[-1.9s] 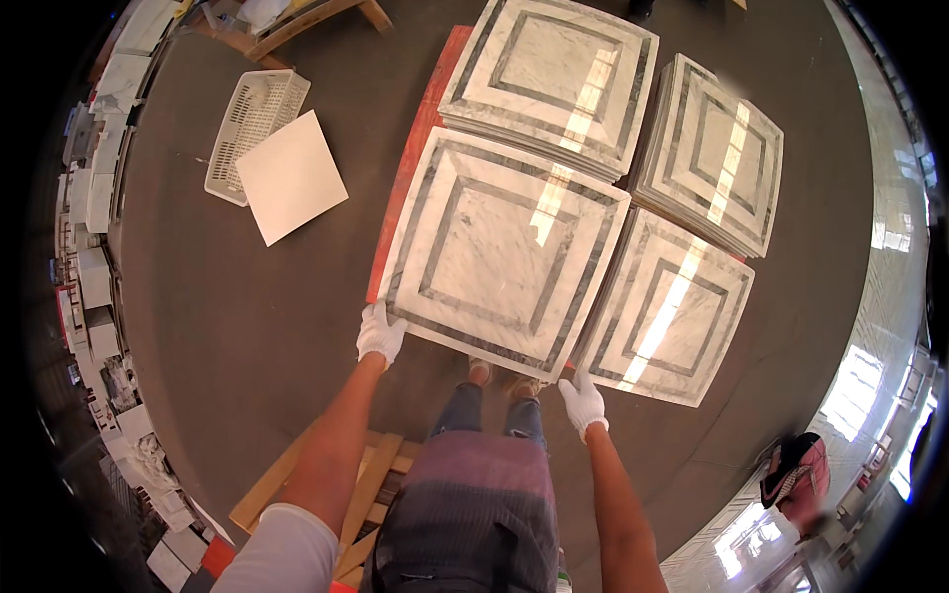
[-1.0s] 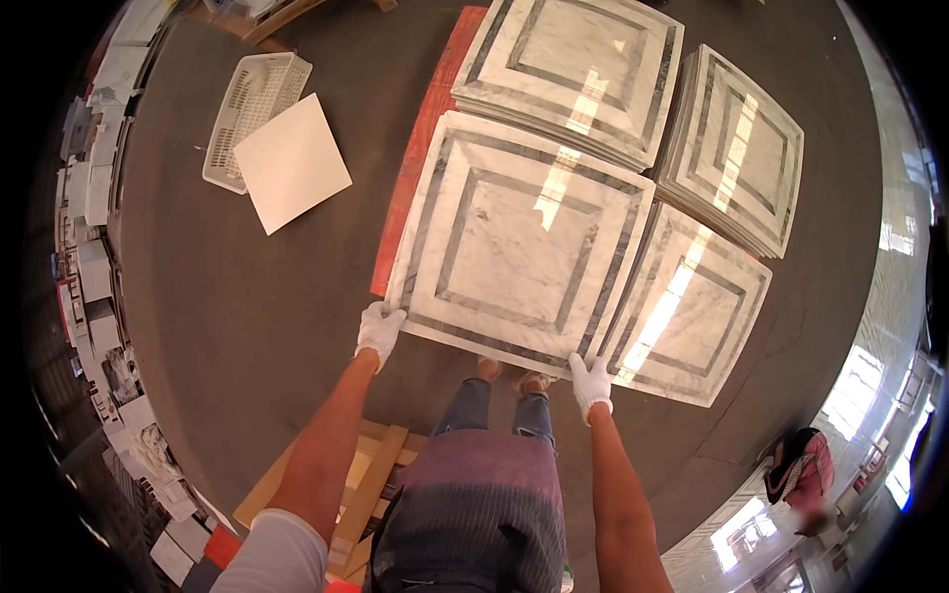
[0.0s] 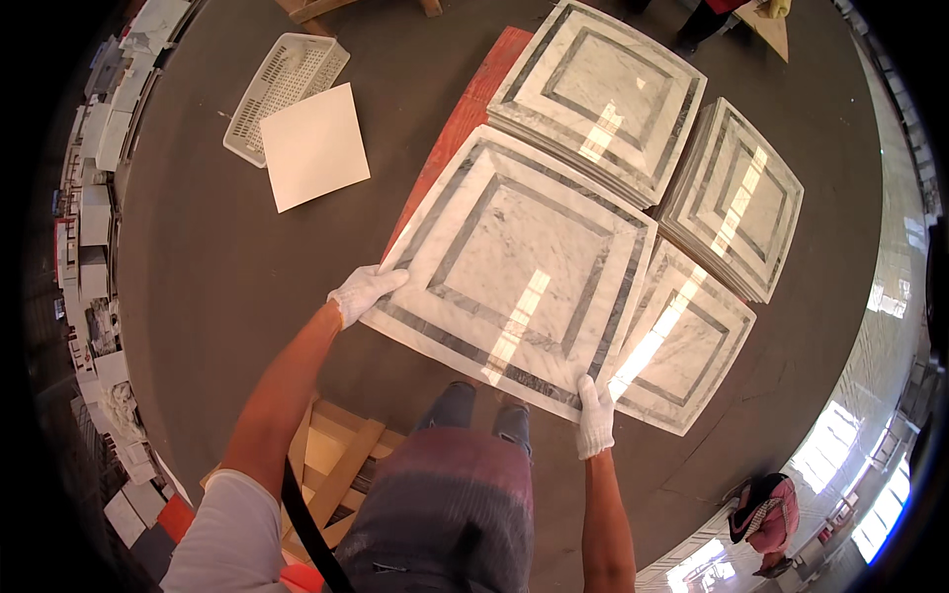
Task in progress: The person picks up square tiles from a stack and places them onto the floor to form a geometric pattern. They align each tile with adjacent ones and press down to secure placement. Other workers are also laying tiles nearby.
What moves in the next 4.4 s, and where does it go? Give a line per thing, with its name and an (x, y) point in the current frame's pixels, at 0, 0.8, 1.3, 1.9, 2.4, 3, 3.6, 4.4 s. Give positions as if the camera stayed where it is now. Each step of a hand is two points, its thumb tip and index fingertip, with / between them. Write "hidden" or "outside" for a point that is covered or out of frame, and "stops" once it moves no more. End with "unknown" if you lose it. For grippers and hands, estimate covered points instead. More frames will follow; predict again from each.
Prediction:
white marble tile with gray square borders: (516, 270) (492, 350) (532, 302) (529, 253) (519, 262) (523, 288) (486, 378) (502, 338)
thin white square foam sheet: hidden hidden hidden (499, 294) (313, 260) (315, 189) (359, 175) (359, 175)
left hand: (403, 276)/(405, 279) (324, 345)/(349, 343) (319, 221)/(340, 203) (317, 366)/(326, 358) (207, 406)/(194, 384) (272, 286)/(255, 273) (395, 315)/(365, 263) (375, 240)/(407, 259)
right hand: (588, 377)/(583, 373) (635, 452)/(621, 433) (705, 362)/(699, 346) (710, 305)/(696, 298) (711, 328)/(699, 324) (706, 361)/(696, 355) (690, 368)/(682, 342) (716, 410)/(673, 377)

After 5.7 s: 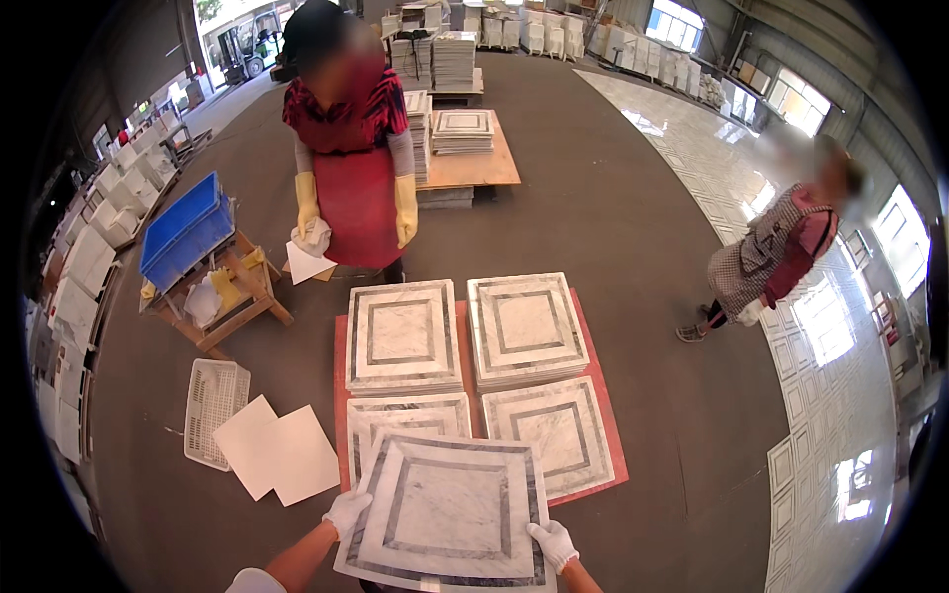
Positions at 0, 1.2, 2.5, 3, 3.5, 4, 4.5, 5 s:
white marble tile with gray square borders: (449, 507) (671, 514) (805, 490) (822, 452) (831, 417) (846, 390) (849, 373) (843, 379)
left hand: (371, 498)/(374, 500) (613, 539)/(589, 526) (787, 479)/(778, 473) (810, 415)/(805, 412) (817, 376)/(814, 377) (832, 354)/(829, 357) (835, 336)/(832, 338) (834, 343)/(830, 343)
right hand: (530, 525)/(532, 530) (716, 560)/(715, 550) (810, 530)/(807, 526) (826, 495)/(820, 499) (839, 463)/(830, 471) (857, 427)/(848, 437) (860, 407)/(851, 417) (853, 411)/(843, 423)

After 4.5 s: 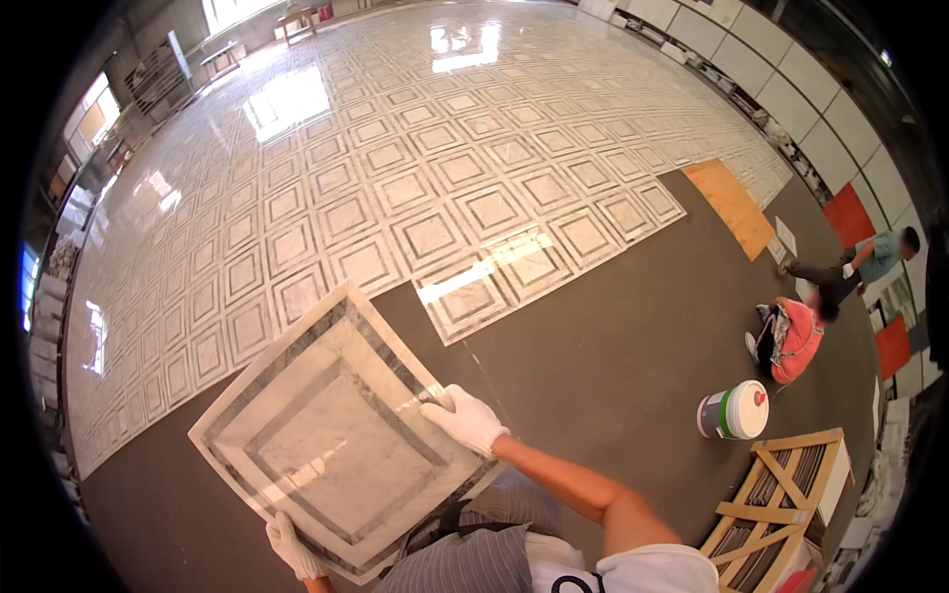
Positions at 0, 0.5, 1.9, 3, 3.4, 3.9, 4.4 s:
white marble tile with gray square borders: (338, 448) (339, 377) (381, 370) (388, 336) stops
left hand: (277, 510)/(285, 515) (269, 405)/(274, 417) (317, 388)/(320, 401) (350, 351)/(351, 360) (353, 346)/(354, 354) stops
right hand: (425, 406)/(443, 401) (419, 351)/(443, 364) (443, 343)/(460, 358) (425, 318)/(433, 325) (424, 317)/(430, 322) (425, 316)/(430, 322) (417, 303)/(429, 305)

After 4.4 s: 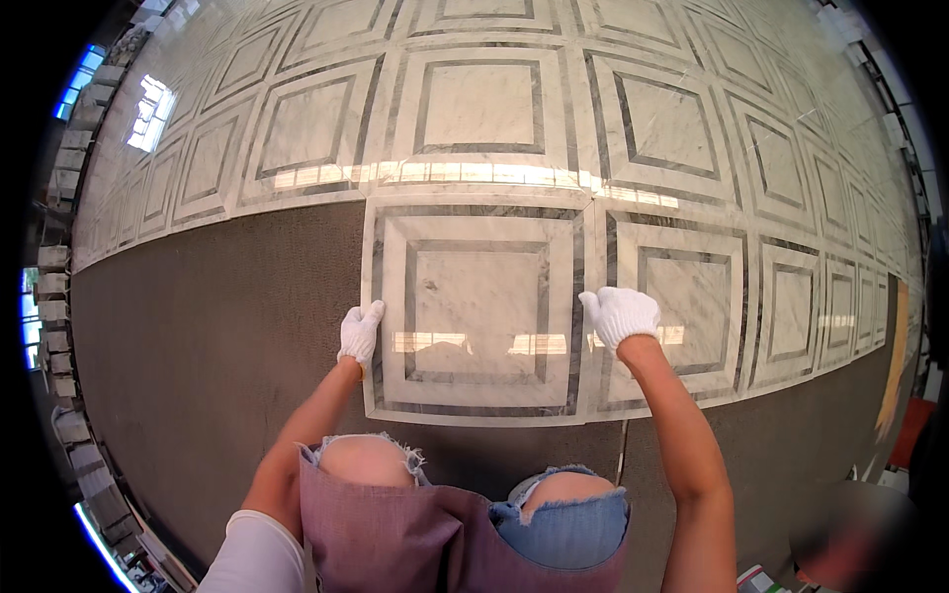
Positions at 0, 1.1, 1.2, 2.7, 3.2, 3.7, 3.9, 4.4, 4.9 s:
left hand: (380, 304)/(378, 316) (378, 303)/(358, 320) (377, 304)/(357, 321) (425, 411)/(439, 402) (427, 409)/(439, 393) (386, 273)/(359, 261) (373, 273)/(355, 263) (395, 277)/(368, 267) (409, 281)/(391, 228)
right hand: (583, 297)/(605, 312) (608, 339)/(639, 308) (608, 338)/(639, 308) (566, 429)/(572, 393) (571, 406)/(591, 362) (598, 327)/(630, 301) (599, 323)/(627, 298) (601, 331)/(630, 300) (583, 309)/(594, 249)

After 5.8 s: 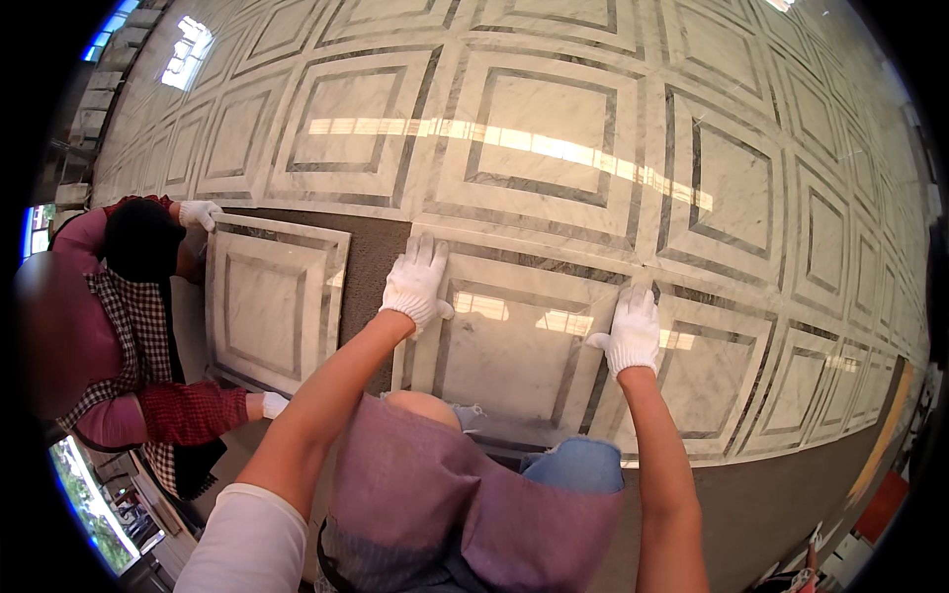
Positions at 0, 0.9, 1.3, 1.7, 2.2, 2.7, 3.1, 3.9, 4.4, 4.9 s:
left hand: (448, 312)/(441, 244) (479, 298)/(462, 233) (480, 301)/(463, 235) (482, 293)/(464, 225) (436, 387)/(412, 344) (475, 320)/(478, 287) (523, 261)/(513, 235) (530, 257)/(513, 229) (557, 229)/(548, 204) (567, 208)/(565, 181)
right hand: (593, 340)/(631, 290) (557, 327)/(597, 274) (558, 328)/(597, 276) (561, 320)/(598, 259) (559, 402)/(604, 356) (575, 395)/(607, 356) (627, 367)/(672, 339) (622, 369)/(670, 340) (625, 373)/(673, 341) (621, 383)/(670, 351)

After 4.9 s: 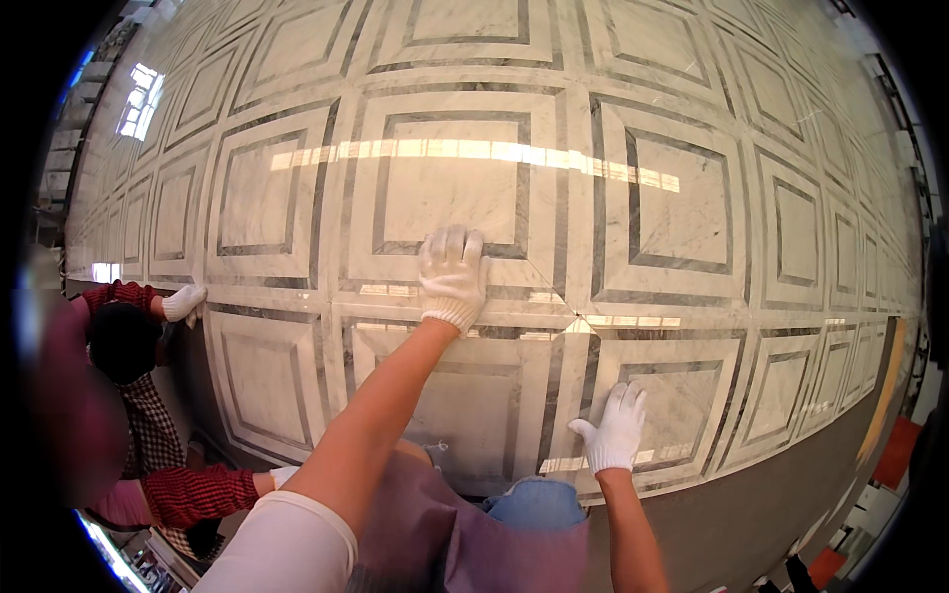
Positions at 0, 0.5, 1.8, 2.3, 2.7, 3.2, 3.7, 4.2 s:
left hand: (488, 261)/(480, 234) (486, 269)/(480, 239) (416, 407)/(423, 392) (360, 477)/(373, 477) (408, 547)/(417, 545) (360, 481)/(367, 478) (360, 480)/(370, 476) (412, 539)/(419, 532)
right hand: (575, 425)/(625, 387) (576, 432)/(624, 392) (588, 407)/(634, 372) (545, 509)/(535, 504) (533, 506)/(525, 502) (526, 501)/(517, 497) (527, 492)/(522, 484) (528, 491)/(527, 480)

